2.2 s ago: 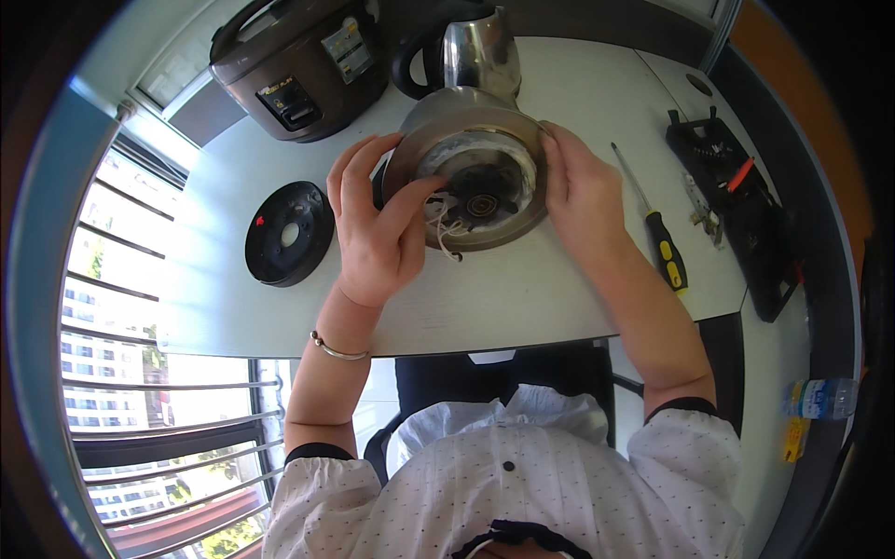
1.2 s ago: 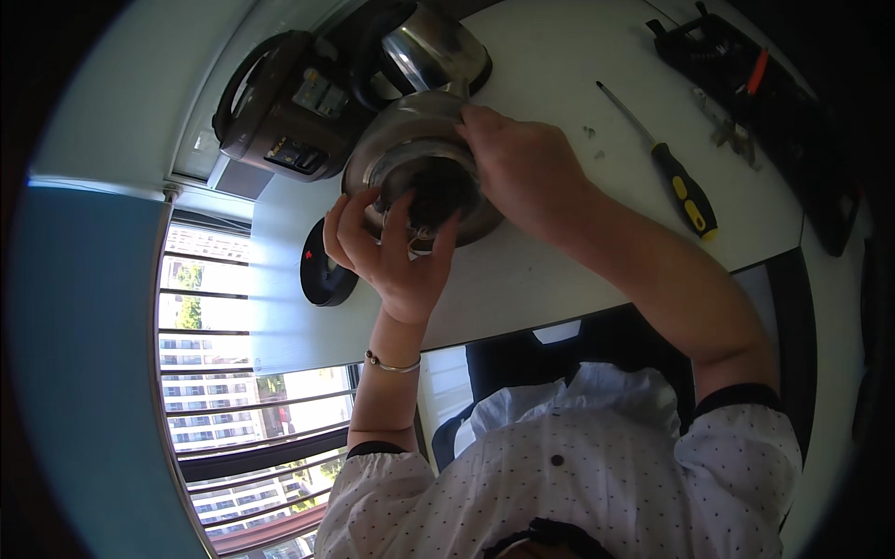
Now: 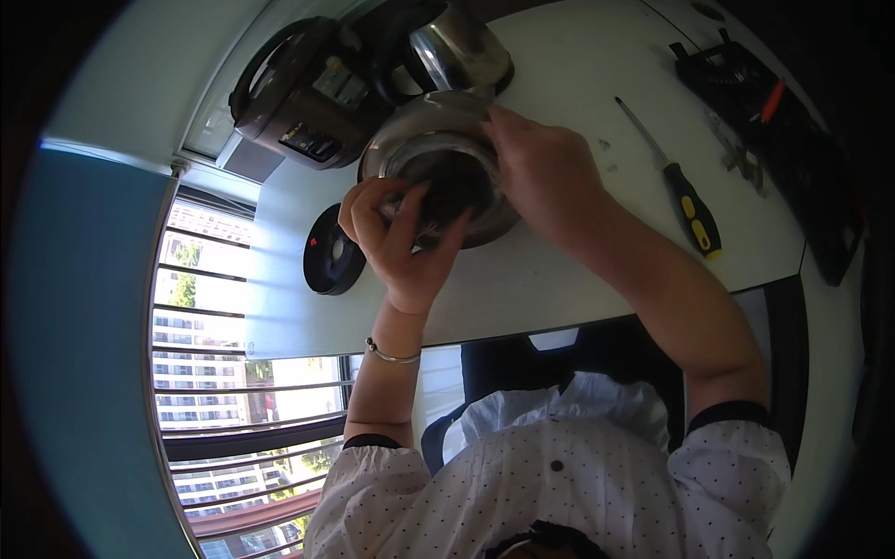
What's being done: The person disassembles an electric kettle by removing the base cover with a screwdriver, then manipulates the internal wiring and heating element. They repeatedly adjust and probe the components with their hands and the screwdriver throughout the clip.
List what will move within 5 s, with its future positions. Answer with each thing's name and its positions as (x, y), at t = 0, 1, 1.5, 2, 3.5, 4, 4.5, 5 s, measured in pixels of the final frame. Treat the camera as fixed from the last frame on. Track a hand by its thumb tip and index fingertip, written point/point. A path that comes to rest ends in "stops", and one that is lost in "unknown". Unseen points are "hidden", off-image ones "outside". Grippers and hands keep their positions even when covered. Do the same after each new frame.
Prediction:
steel kettle with exposed wiring: (439, 170) (436, 175) (434, 172) (418, 164) (415, 158) (424, 141) (439, 121) (436, 117)
left hand: (456, 214)/(429, 190) (455, 217)/(424, 192) (444, 217)/(415, 191) (414, 198)/(377, 164) (409, 190)/(374, 148) (403, 201)/(370, 169) (399, 179)/(379, 159) (397, 166)/(379, 154)
right hand: (496, 143)/(498, 133) (490, 138)/(495, 124) (486, 143)/(494, 139) (452, 142)/(467, 76) (454, 124)/(475, 84) (482, 91)/(488, 72) (510, 73)/(508, 76) (509, 64)/(506, 75)

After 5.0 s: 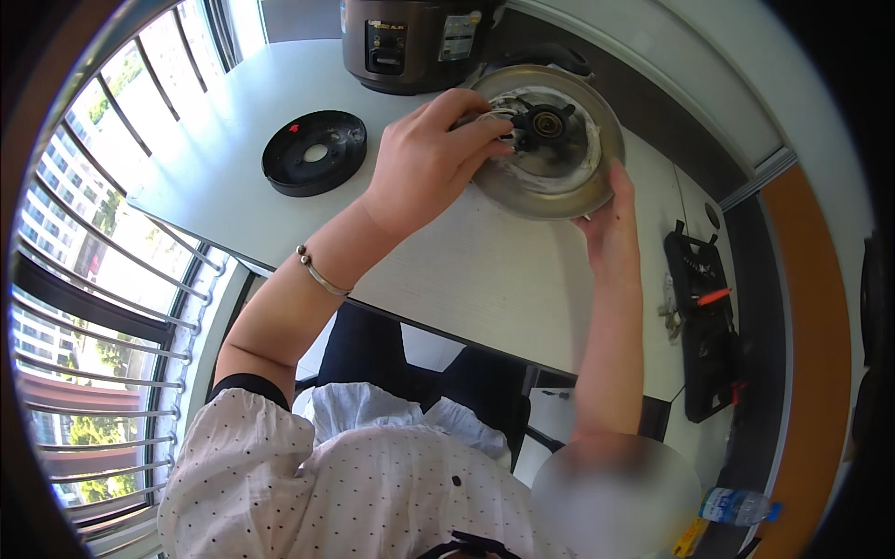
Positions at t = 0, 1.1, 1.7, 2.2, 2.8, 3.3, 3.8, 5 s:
steel kettle with exposed wiring: (544, 141) (552, 145) (547, 155) (543, 173) (525, 182) (519, 195) (513, 206) (515, 190)
left hand: (504, 146)/(504, 126) (510, 156)/(509, 130) (509, 197)/(499, 121) (484, 202)/(458, 133) (450, 205)/(448, 135) (436, 209)/(450, 142) (441, 218)/(447, 156) (447, 198)/(447, 138)
right hand: (617, 161)/(586, 154) (626, 163)/(590, 154) (629, 172)/(594, 155) (629, 188)/(594, 166) (599, 206)/(584, 156) (582, 223)/(577, 160) (571, 231)/(566, 157) (623, 308)/(634, 289)

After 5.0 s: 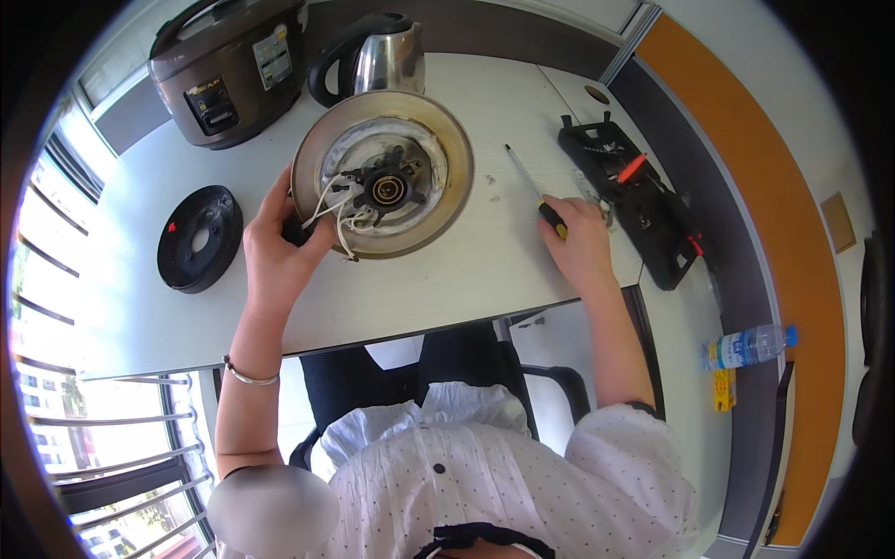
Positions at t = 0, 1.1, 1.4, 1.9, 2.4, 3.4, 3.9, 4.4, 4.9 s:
black and yellow screwdriver: (545, 208) (536, 185) (550, 209) (554, 208) (561, 216) (604, 285) (548, 276) (502, 279) (484, 283)
right hand: (545, 223)/(547, 200) (537, 186)/(522, 174) (573, 206)/(542, 194) (573, 210)/(549, 203) (571, 206)/(556, 194) (611, 280)/(594, 264) (529, 281)/(522, 266) (485, 284)/(481, 271) (466, 287)/(463, 278)

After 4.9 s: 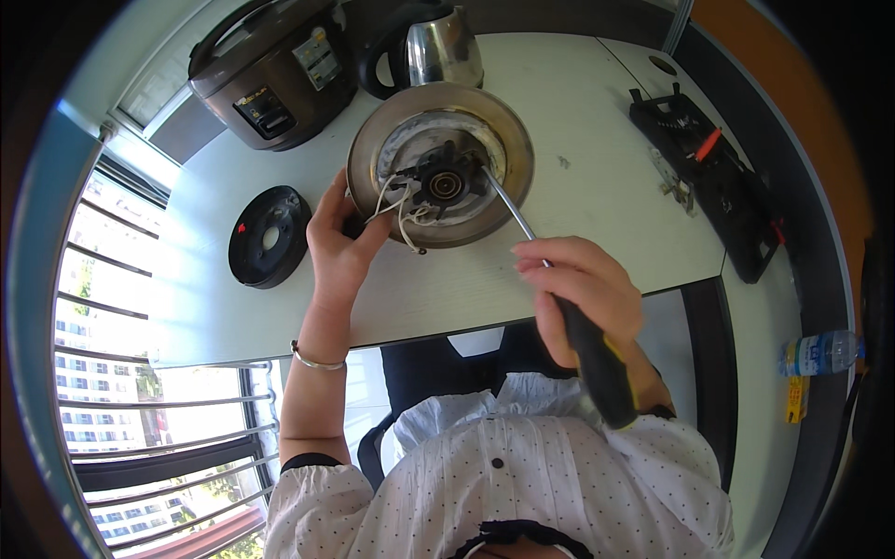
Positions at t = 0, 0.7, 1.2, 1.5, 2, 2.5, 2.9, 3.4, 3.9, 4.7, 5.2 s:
steel kettle with exposed wiring: (439, 166) (440, 165) (437, 164) (437, 164) (438, 164) (437, 164) (436, 162) (433, 161) (430, 163) (408, 139) (406, 118)
black and yellow screwdriver: (558, 281) (592, 262) (596, 226) (597, 223) (595, 220) (608, 235) (592, 234) (588, 225) (587, 221) (617, 236) (623, 231)
left hand: (386, 215)/(360, 167) (385, 215)/(360, 166) (382, 214)/(361, 167) (383, 213)/(364, 167) (384, 211)/(359, 165) (383, 210)/(358, 164) (381, 208)/(363, 163) (380, 208)/(361, 164) (377, 209)/(360, 169) (349, 180)/(342, 151) (342, 148)/(351, 144)
right hand: (540, 284)/(535, 276) (577, 269)/(570, 256) (614, 227)/(605, 203) (615, 223)/(606, 202) (617, 216)/(608, 201) (620, 238)/(611, 219) (605, 234)/(596, 216) (607, 216)/(595, 208) (607, 209)/(594, 206) (616, 223)/(599, 208) (621, 225)/(600, 209)

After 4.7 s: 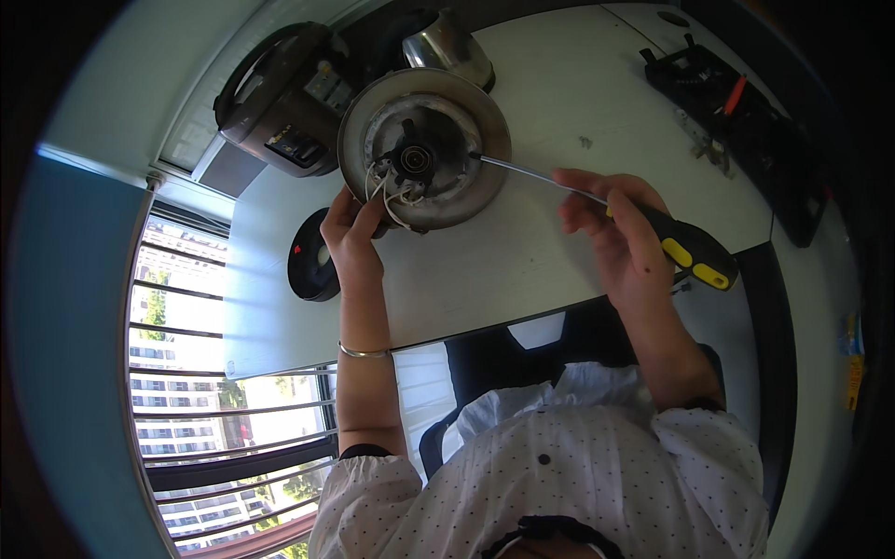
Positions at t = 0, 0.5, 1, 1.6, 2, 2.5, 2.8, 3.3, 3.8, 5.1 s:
steel kettle with exposed wiring: (424, 150) (415, 131) (409, 123) (413, 119) (416, 116) (417, 115) (418, 114) (417, 116) (415, 117) (423, 119)
black and yellow screwdriver: (622, 211) (625, 204) (610, 183) (542, 145) (550, 147) (542, 173) (523, 185) (527, 187) (525, 187) (571, 155)
left hand: (376, 197)/(368, 172) (363, 171)/(372, 164) (358, 161)/(368, 165) (378, 173)/(362, 143) (392, 175)/(364, 143) (399, 169)/(367, 144) (401, 169)/(369, 145) (396, 168)/(367, 143) (393, 168)/(366, 144) (402, 173)/(370, 143)
right hand: (620, 198)/(598, 185) (622, 199)/(597, 186) (606, 176)/(580, 164) (530, 139)/(511, 146) (552, 138)/(531, 140) (541, 185)/(526, 173) (521, 207)/(512, 190) (521, 210)/(515, 195) (523, 211)/(516, 194) (582, 145)/(560, 151)

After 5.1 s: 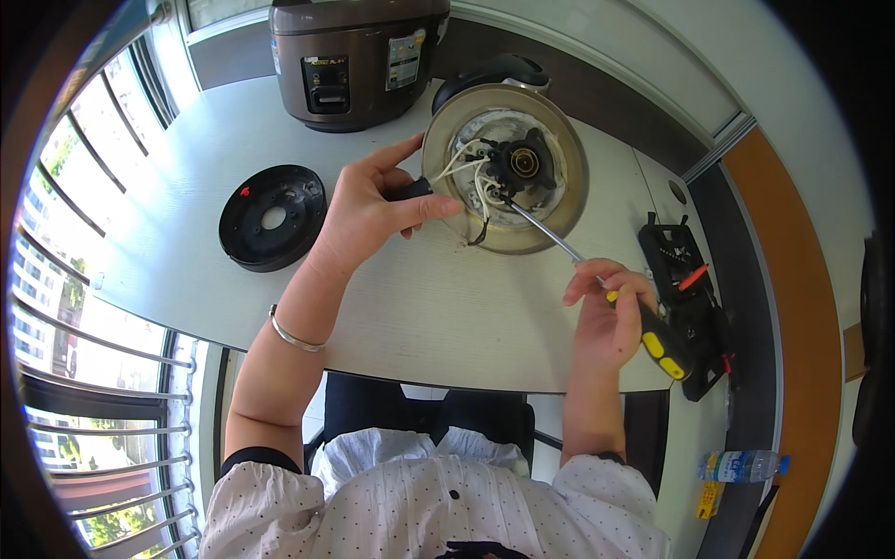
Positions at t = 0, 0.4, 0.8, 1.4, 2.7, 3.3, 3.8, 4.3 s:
steel kettle with exposed wiring: (502, 169) (506, 174) (508, 179) (516, 196) (520, 211) stops
black and yellow screwdriver: (614, 292) (617, 276) (611, 271) (618, 327) (622, 322) (613, 322) (636, 312) (637, 308)
left hand: (456, 205)/(422, 143) (459, 210)/(424, 145) (462, 220)/(430, 148) (473, 243)/(449, 154) (485, 268)/(473, 162) stops
right hand: (628, 292)/(606, 284) (639, 267)/(621, 266) (632, 260)/(618, 263) (623, 338)/(612, 325) (593, 330)/(601, 322) (576, 341)/(586, 333) (625, 332)/(613, 308) (641, 308)/(625, 293)

